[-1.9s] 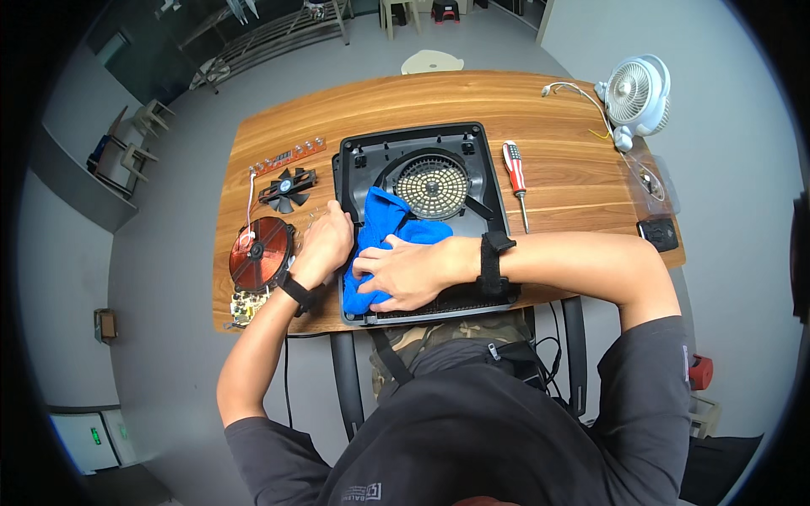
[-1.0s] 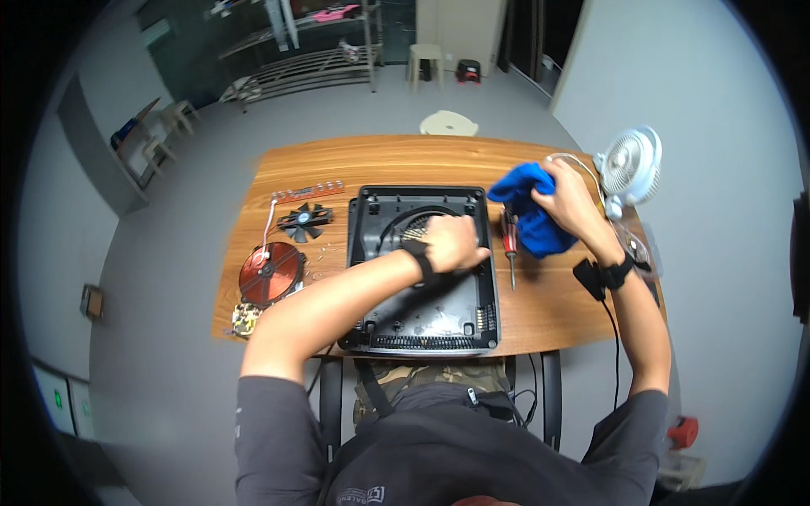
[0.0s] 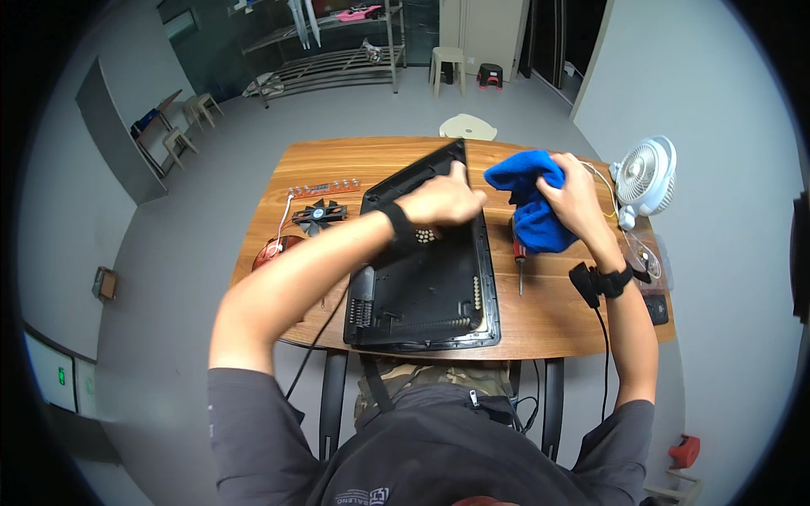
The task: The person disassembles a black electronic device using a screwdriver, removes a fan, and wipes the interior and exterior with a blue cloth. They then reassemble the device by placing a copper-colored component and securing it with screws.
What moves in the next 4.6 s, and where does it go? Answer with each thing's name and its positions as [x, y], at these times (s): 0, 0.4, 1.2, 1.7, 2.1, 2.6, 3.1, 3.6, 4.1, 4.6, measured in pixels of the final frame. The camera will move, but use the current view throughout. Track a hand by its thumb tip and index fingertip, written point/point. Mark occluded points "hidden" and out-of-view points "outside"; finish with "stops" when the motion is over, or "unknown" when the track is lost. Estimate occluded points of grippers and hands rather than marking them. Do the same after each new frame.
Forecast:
blue cloth: [533, 200] [462, 192] [420, 166] [445, 218] [460, 216] [466, 196] [470, 223] [465, 227] stops
black vented plastic casing: [420, 256] [375, 215] [402, 243] [387, 253] [390, 250] [408, 241] [420, 264] stops
left hand: [479, 195]/[454, 174] [385, 142]/[385, 136] [366, 150]/[385, 160] [352, 205]/[352, 210] [354, 200]/[351, 207] [353, 188]/[352, 201] [373, 221]/[376, 233] [370, 236]/[355, 260] [374, 246]/[353, 224] [402, 292]/[398, 240]
right hand: [539, 180]/[545, 162] [468, 166]/[474, 140] [373, 200]/[369, 163] [424, 239]/[410, 218] [446, 223]/[434, 205] [456, 210]/[445, 189] [456, 239]/[445, 222] [443, 246]/[434, 229] [442, 250]/[435, 227] [451, 249]/[436, 227]

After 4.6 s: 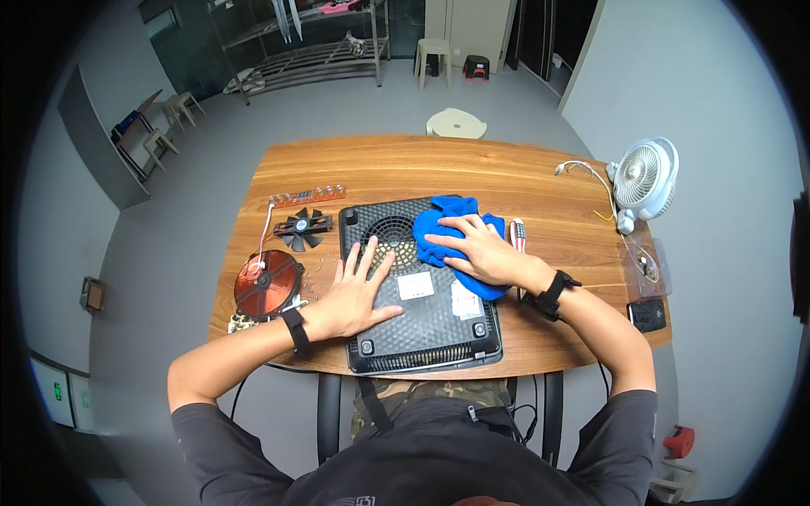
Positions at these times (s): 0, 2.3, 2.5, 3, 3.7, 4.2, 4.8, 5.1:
blue cloth: [456, 238] [449, 266] [440, 271] [433, 244] [428, 273] [423, 261] stops
right hand: [448, 263]/[431, 239] [459, 294]/[437, 272] [458, 300]/[434, 277] [442, 262]/[423, 239] [438, 317]/[413, 292] [430, 294]/[408, 270] [429, 299]/[406, 271] [429, 300]/[405, 272]

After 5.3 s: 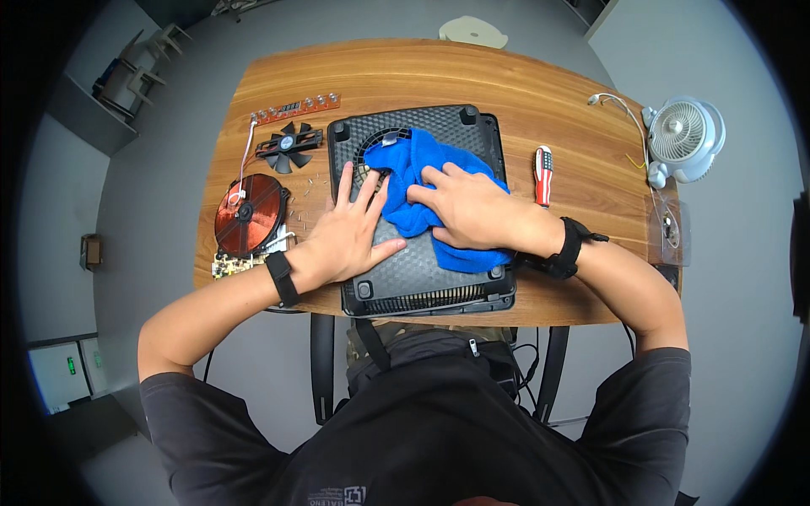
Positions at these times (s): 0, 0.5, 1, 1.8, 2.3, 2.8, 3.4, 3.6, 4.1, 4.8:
blue cloth: [433, 187] [431, 220] [429, 205] [369, 237] [416, 267] [406, 271] [513, 211] [496, 187] [501, 271] [370, 194]
left hand: [397, 243]/[384, 180] [397, 235]/[381, 176] [390, 226]/[385, 170] [331, 174]/[362, 152] [349, 177]/[366, 160] [331, 192]/[362, 159] [371, 220]/[373, 161] [379, 249]/[394, 170] [378, 250]/[381, 156] [339, 161]/[363, 149]
right hand: [438, 230]/[412, 195] [440, 250]/[415, 218] [440, 209]/[417, 176] [373, 268]/[348, 236] [432, 303]/[407, 268] [412, 307]/[387, 294] [502, 170]/[504, 140] [483, 157]/[486, 129] [507, 251]/[501, 215] [348, 215]/[333, 198]

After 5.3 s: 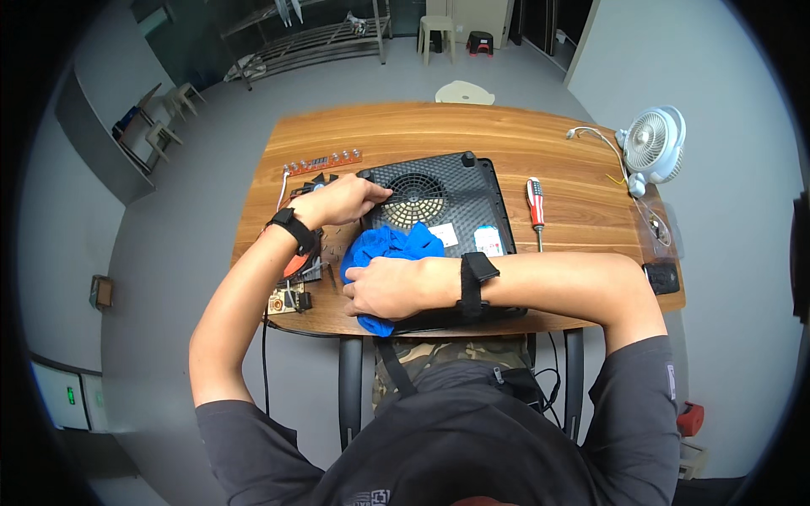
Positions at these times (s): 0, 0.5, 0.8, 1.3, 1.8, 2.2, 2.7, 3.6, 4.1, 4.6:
blue cloth: [386, 257] [558, 183] [604, 184] [580, 200] [612, 206] stops
black vented plastic casing: [437, 238] [438, 241] [437, 240] [437, 240] [436, 240] [432, 239] [446, 218] [544, 188] [557, 181] [512, 168]
left hand: [368, 203]/[391, 192] [370, 205]/[387, 194] [375, 206]/[389, 196] [349, 189]/[351, 182] [367, 218]/[353, 203] [377, 216]/[357, 216] [389, 162]/[367, 151] [495, 118]/[488, 103] [476, 196]/[458, 199] [436, 179]/[425, 193]
right hand: [371, 309]/[356, 307] [544, 168]/[524, 147] [594, 161]/[591, 141] [570, 200]/[574, 177] [457, 162]/[468, 149] [459, 162]/[461, 155] [460, 141]/[473, 128] [552, 126]/[557, 116] [583, 118]/[588, 119] [572, 124]/[568, 132]

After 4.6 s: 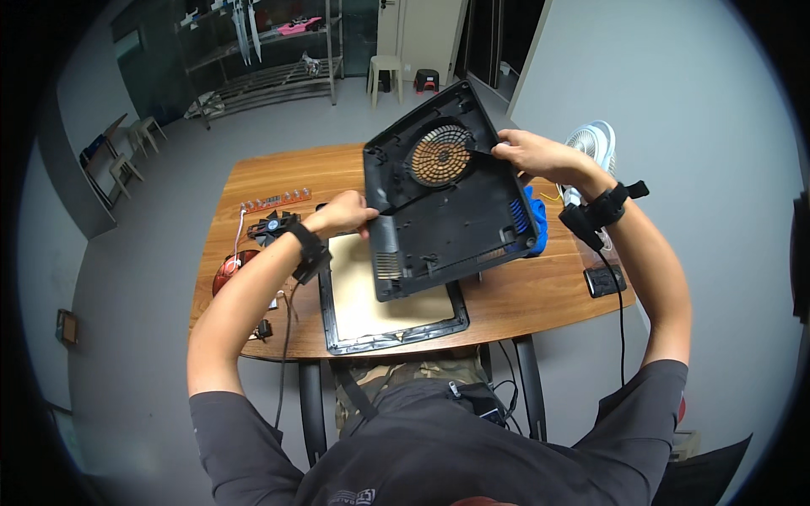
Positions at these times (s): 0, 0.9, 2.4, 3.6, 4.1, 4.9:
black vented plastic casing: [445, 196] [387, 265] [388, 253] stops
left hand: [377, 212]/[368, 225] [316, 259]/[305, 270] [330, 243]/[318, 244] [263, 228]/[270, 219] [273, 224]/[280, 214] [211, 272]/[208, 272]
right hand: [493, 149]/[492, 157] [438, 244]/[436, 244] [454, 212]/[464, 230] [500, 225]/[506, 201] [500, 226]/[505, 202] [462, 182]/[469, 164]

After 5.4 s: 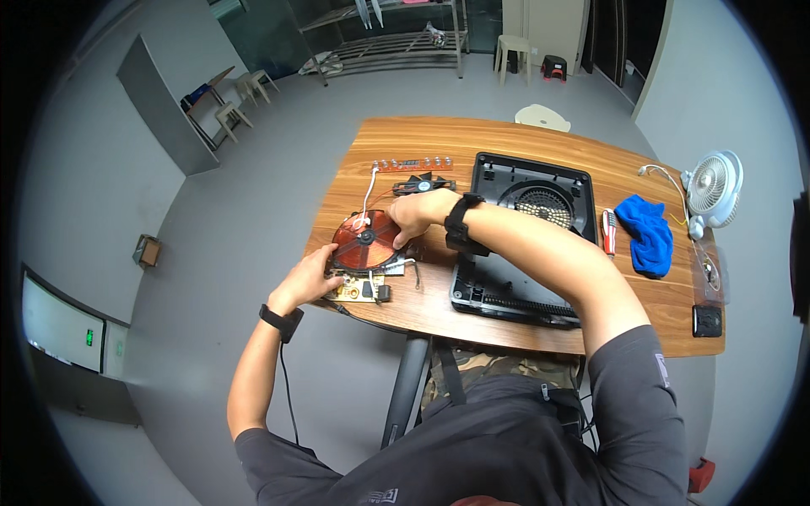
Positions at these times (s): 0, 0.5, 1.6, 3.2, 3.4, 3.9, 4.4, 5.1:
copper coil with circuit board: [368, 243] [360, 245] [394, 243] [461, 240] [487, 231] [582, 217] [593, 214] [591, 215]
left hand: [342, 283]/[335, 247] [350, 280]/[334, 256] [373, 281]/[359, 256] [386, 308]/[397, 253] [403, 297]/[412, 241] [495, 273]/[509, 221] [526, 268]/[534, 225] [523, 278]/[530, 224]
right hand: [399, 249]/[400, 225] [389, 254]/[379, 219] [415, 209]/[416, 209] [453, 192]/[464, 193] [474, 178]/[474, 182] [562, 166]/[554, 170] [576, 172]/[568, 173] [571, 174]/[562, 175]

